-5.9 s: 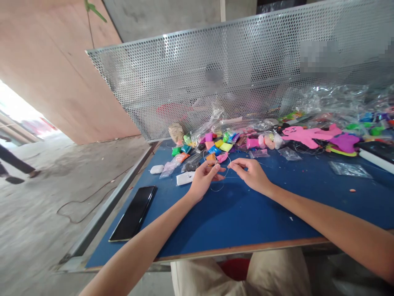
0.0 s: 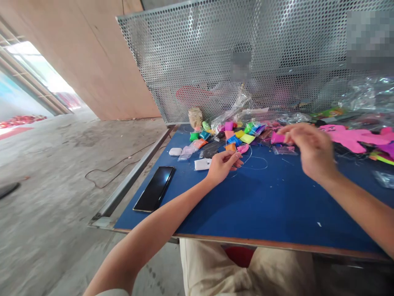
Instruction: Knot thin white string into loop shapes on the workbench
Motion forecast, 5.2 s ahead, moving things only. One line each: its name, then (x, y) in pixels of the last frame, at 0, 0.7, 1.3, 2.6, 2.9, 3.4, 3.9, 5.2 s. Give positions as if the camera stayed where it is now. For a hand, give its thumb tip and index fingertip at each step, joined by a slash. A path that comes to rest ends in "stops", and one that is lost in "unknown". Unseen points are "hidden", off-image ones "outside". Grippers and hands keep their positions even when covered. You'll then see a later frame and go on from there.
left hand: (241, 154)/(242, 158) (242, 152)/(243, 155) (243, 153)/(242, 155) (245, 155)/(248, 155) (246, 156)/(248, 155) (243, 151)/(244, 153) (245, 153)/(247, 155) (248, 153)/(248, 153)

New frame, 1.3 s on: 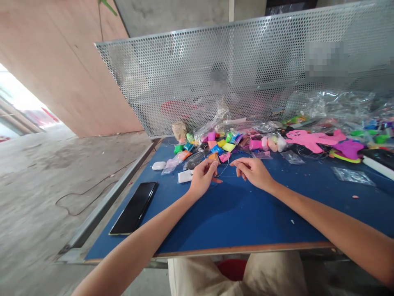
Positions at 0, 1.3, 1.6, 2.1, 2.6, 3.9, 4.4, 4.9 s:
thin white string: (223, 168) (226, 172) (226, 172) (225, 172) (224, 172) (232, 170) (235, 174) (235, 172)
left hand: (218, 163)/(219, 165) (220, 166)/(224, 165) (221, 166)/(224, 165) (218, 162)/(221, 163) (219, 164)/(223, 165) (222, 163)/(224, 162) (228, 168)/(228, 167) (229, 171)/(229, 169)
right hand: (236, 163)/(230, 167) (232, 165)/(228, 168) (233, 165)/(230, 170) (234, 163)/(230, 168) (233, 164)/(229, 170) (232, 162)/(228, 163) (239, 158)/(235, 159) (239, 160)/(235, 161)

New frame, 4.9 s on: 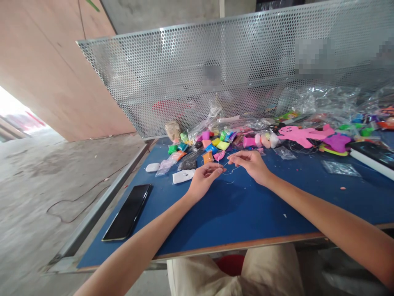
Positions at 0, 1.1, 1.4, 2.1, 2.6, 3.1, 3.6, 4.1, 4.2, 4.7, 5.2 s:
thin white string: (228, 171) (226, 170) (221, 175) (216, 182) (218, 180) (220, 171) (225, 169) (222, 175) (220, 174) (218, 176) (218, 172)
left hand: (222, 170)/(222, 169) (221, 169)/(222, 172) (217, 169)/(218, 172) (207, 167)/(211, 164) (216, 166)/(215, 169) (217, 167)/(215, 167) (223, 177)/(224, 177) (219, 170)/(221, 170) (218, 169)/(220, 170) (219, 169)/(220, 171) (213, 171)/(223, 166)
right hand: (232, 159)/(228, 160) (232, 160)/(230, 162) (232, 168)/(232, 170) (230, 174)/(233, 177) (225, 175)/(226, 179) (226, 172)/(227, 175) (229, 166)/(230, 169) (225, 170)/(224, 173) (224, 170)/(223, 171) (223, 175)/(223, 172) (226, 169)/(226, 166)

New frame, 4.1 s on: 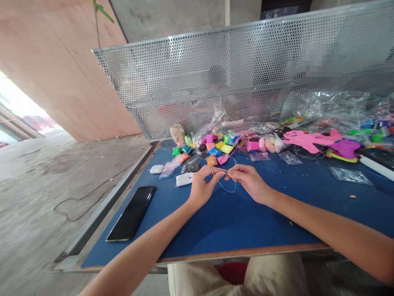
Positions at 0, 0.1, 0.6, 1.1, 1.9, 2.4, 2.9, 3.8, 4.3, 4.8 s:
left hand: (223, 174)/(226, 174) (222, 172)/(225, 173) (224, 172)/(224, 175) (217, 174)/(227, 169) (223, 175)/(216, 157) (222, 181)/(223, 177) (228, 178)/(228, 176) (227, 174)/(228, 170) (226, 176)/(228, 171) (228, 179)/(230, 175)
right hand: (229, 173)/(228, 176) (229, 174)/(227, 174) (227, 178)/(227, 175) (230, 172)/(230, 170) (233, 170)/(231, 168) (233, 175)/(230, 174) (234, 169)/(225, 173) (233, 177)/(222, 175) (235, 169)/(226, 172) (231, 177)/(228, 176)

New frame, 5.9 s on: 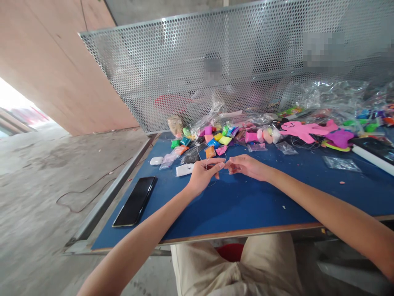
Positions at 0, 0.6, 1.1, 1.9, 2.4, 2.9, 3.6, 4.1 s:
thin white string: (224, 164) (224, 166) (225, 169) (224, 169) (228, 179) (231, 169) (229, 162) (228, 161)
left hand: (224, 165)/(225, 162) (225, 167)/(225, 164) (226, 168)/(226, 168) (225, 168)/(226, 169) (229, 179)/(227, 180) (227, 176)/(228, 160) (227, 172)/(229, 157) (228, 166)/(226, 162)
right hand: (230, 160)/(227, 168) (229, 166)/(225, 169) (228, 168)/(226, 174) (229, 166)/(228, 170) (231, 178)/(231, 178) (229, 165)/(229, 168) (230, 157)/(229, 160) (232, 153)/(231, 155)

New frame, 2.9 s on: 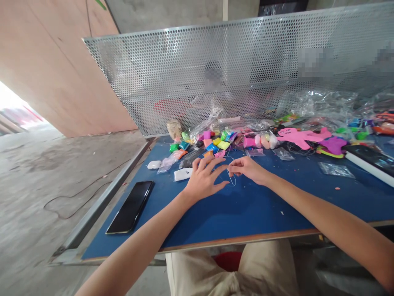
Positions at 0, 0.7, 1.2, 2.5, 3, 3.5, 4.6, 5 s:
thin white string: (231, 173) (229, 166) (227, 166) (225, 165) (226, 166) (224, 162) (222, 170) (222, 168)
left hand: (227, 180)/(228, 165) (226, 177)/(229, 161) (227, 171)/(225, 167) (227, 169)/(227, 172) (229, 175)/(229, 176) (217, 164)/(216, 165) (218, 170)/(219, 167) (216, 167)/(219, 164)
right hand: (228, 169)/(228, 172) (230, 161)/(229, 164) (232, 157)/(231, 159) (229, 163)/(229, 165) (229, 164)/(228, 165) (232, 162)/(232, 164) (224, 170)/(224, 172) (224, 170)/(224, 169)

